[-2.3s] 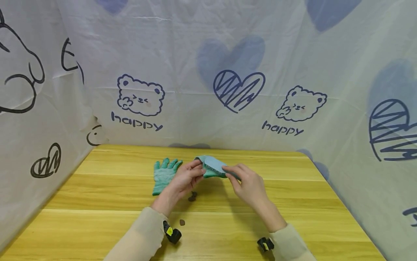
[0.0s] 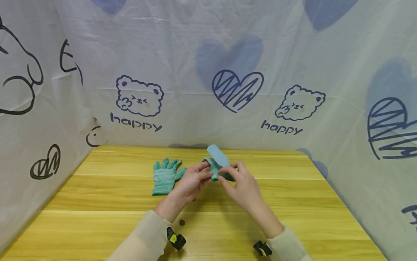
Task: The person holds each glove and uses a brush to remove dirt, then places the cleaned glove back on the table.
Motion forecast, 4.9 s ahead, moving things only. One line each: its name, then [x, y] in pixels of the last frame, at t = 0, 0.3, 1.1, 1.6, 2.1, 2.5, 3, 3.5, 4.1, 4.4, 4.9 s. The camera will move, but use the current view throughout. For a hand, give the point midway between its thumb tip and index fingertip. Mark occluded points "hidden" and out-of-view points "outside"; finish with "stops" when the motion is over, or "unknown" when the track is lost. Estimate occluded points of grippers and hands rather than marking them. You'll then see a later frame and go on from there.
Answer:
green knit glove: [216, 170] [217, 171] [218, 168] [224, 166] [231, 158] [227, 159] [218, 162] [215, 164] [210, 163] [208, 162] [206, 163]
light blue scrub brush: [223, 162] [221, 165] [224, 165] [234, 158] [244, 154] [239, 154] [233, 161] [233, 161] [228, 156] [220, 163] [221, 165]
left hand: [208, 165] [210, 165] [212, 165] [217, 165] [225, 176] [222, 171] [210, 164] [205, 165] [202, 161] stops
right hand: [217, 174] [213, 178] [219, 170] [232, 160] [241, 155] [237, 157] [230, 163] [234, 158] [227, 158] [220, 165] [221, 166]

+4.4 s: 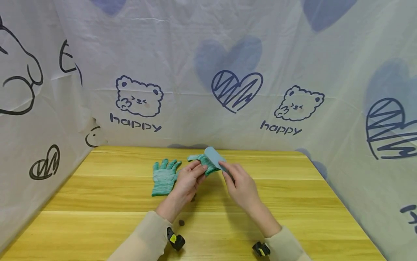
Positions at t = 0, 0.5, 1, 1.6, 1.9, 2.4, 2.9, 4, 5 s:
light blue scrub brush: [220, 163] [220, 165] [224, 164] [227, 161] [222, 166] [225, 164] [228, 164] [222, 165] [225, 164]

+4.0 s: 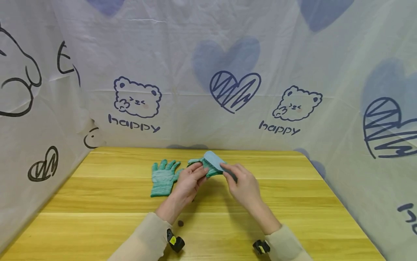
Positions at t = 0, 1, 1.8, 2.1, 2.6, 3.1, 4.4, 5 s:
green knit glove: [207, 166] [207, 165] [208, 165] [207, 161] [181, 152] [153, 157] [131, 177] [132, 180]
light blue scrub brush: [220, 165] [224, 164] [230, 161] [238, 157] [254, 158] [268, 173] [272, 192] [269, 193]
left hand: [202, 163] [203, 164] [202, 163] [198, 160] [174, 150] [146, 153] [123, 172] [129, 182]
right hand: [220, 167] [223, 165] [229, 163] [236, 159] [251, 160] [265, 172] [265, 186] [262, 188]

